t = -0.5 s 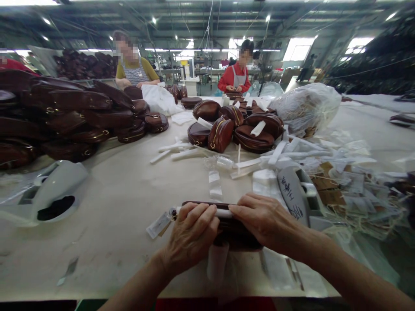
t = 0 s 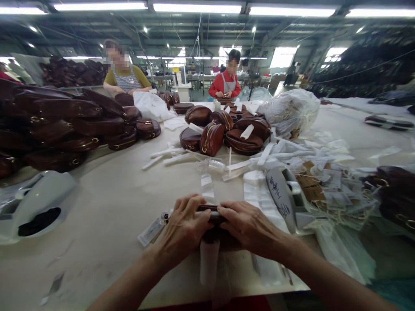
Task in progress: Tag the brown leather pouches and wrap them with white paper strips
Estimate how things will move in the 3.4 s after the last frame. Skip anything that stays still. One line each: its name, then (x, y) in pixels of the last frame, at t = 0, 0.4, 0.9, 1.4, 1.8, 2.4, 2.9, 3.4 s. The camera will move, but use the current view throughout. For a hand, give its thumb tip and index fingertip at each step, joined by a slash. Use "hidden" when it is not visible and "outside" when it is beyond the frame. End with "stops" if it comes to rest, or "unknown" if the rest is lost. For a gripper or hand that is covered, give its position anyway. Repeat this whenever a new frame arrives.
brown leather pouch: (213, 228) (213, 217) (212, 215) (210, 216) (213, 216) (212, 212) (209, 212) (214, 213)
white paper strip: (211, 213) (215, 192) hidden hidden hidden hidden hidden hidden
left hand: (211, 218)/(210, 218) (211, 201)/(210, 198) (216, 194)/(209, 196) (212, 196)/(211, 197) stops
right hand: (224, 223)/(218, 217) (222, 201)/(217, 194) (214, 189)/(214, 194) (222, 205)/(218, 204) (221, 206)/(219, 206) (216, 229)/(211, 221) (203, 226)/(197, 221) (193, 228)/(187, 224)

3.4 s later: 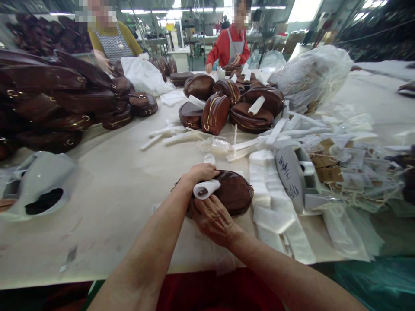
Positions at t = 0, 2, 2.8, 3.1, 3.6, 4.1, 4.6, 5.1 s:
brown leather pouch: (215, 194) (212, 190) (209, 188) (210, 189) (207, 190) (208, 187) (217, 179) (211, 188)
white paper strip: hidden hidden (220, 210) (219, 214) (255, 204) (241, 169) (231, 146) (231, 146)
white paper strip: hidden (281, 130) (281, 130) (281, 130) (281, 130) (281, 130) (284, 118) (241, 241)
left hand: (216, 174)/(215, 177) (218, 166)/(216, 170) (217, 167)/(217, 168) (218, 166)/(216, 169) (217, 165)/(216, 170) (211, 168)/(218, 168) (209, 169)/(219, 169) (217, 166)/(216, 168)

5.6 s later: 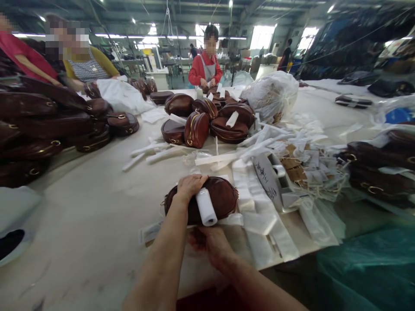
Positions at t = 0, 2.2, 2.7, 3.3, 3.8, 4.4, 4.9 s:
white paper strip: (207, 223) (201, 188) (204, 194) (204, 196) (203, 194) (204, 203) (204, 202)
right hand: (196, 225)/(196, 231) (201, 190)/(200, 192) (202, 204)/(195, 213) (199, 216)/(199, 222) (205, 223)/(198, 223) (229, 279)/(218, 265) (222, 275)/(213, 272)

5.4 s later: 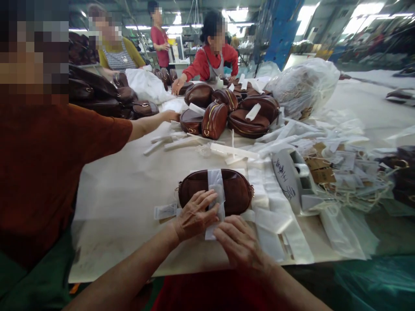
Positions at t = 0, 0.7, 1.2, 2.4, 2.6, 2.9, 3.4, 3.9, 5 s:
piece of clear tape: hidden hidden hidden (324, 195) (337, 203) (329, 214) (231, 212) (218, 191) hidden
left hand: (217, 215)/(220, 208) (212, 219)/(217, 216) (221, 216)/(221, 207) (223, 216)/(225, 207) (223, 216)/(225, 207) (221, 215)/(224, 206) (222, 218)/(223, 206) (221, 216)/(221, 204) (217, 173)/(211, 163)
right hand: (223, 237)/(212, 237) (216, 193)/(218, 202) (216, 190)/(218, 200) (326, 183)/(323, 193) (343, 202)/(336, 208) (338, 219)/(332, 226) (240, 210)/(245, 216) (217, 186)/(215, 180) (237, 240)/(220, 232)

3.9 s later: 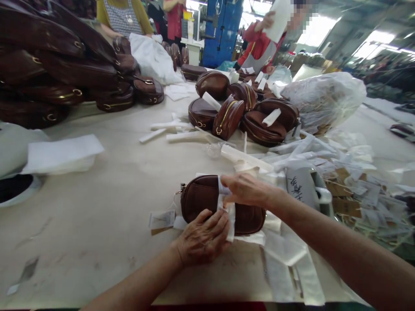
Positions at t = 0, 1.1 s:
left hand: (229, 240)/(231, 224) (230, 184)/(222, 169)
right hand: (226, 199)/(224, 191) (248, 277)/(229, 265)

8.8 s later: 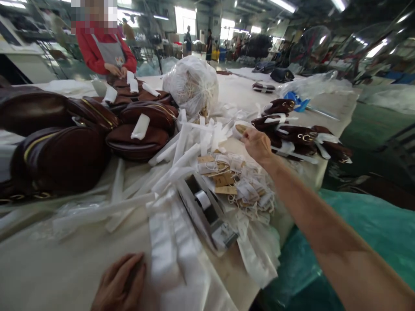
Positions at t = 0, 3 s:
right hand: (240, 139)/(242, 139) (155, 128)/(153, 120)

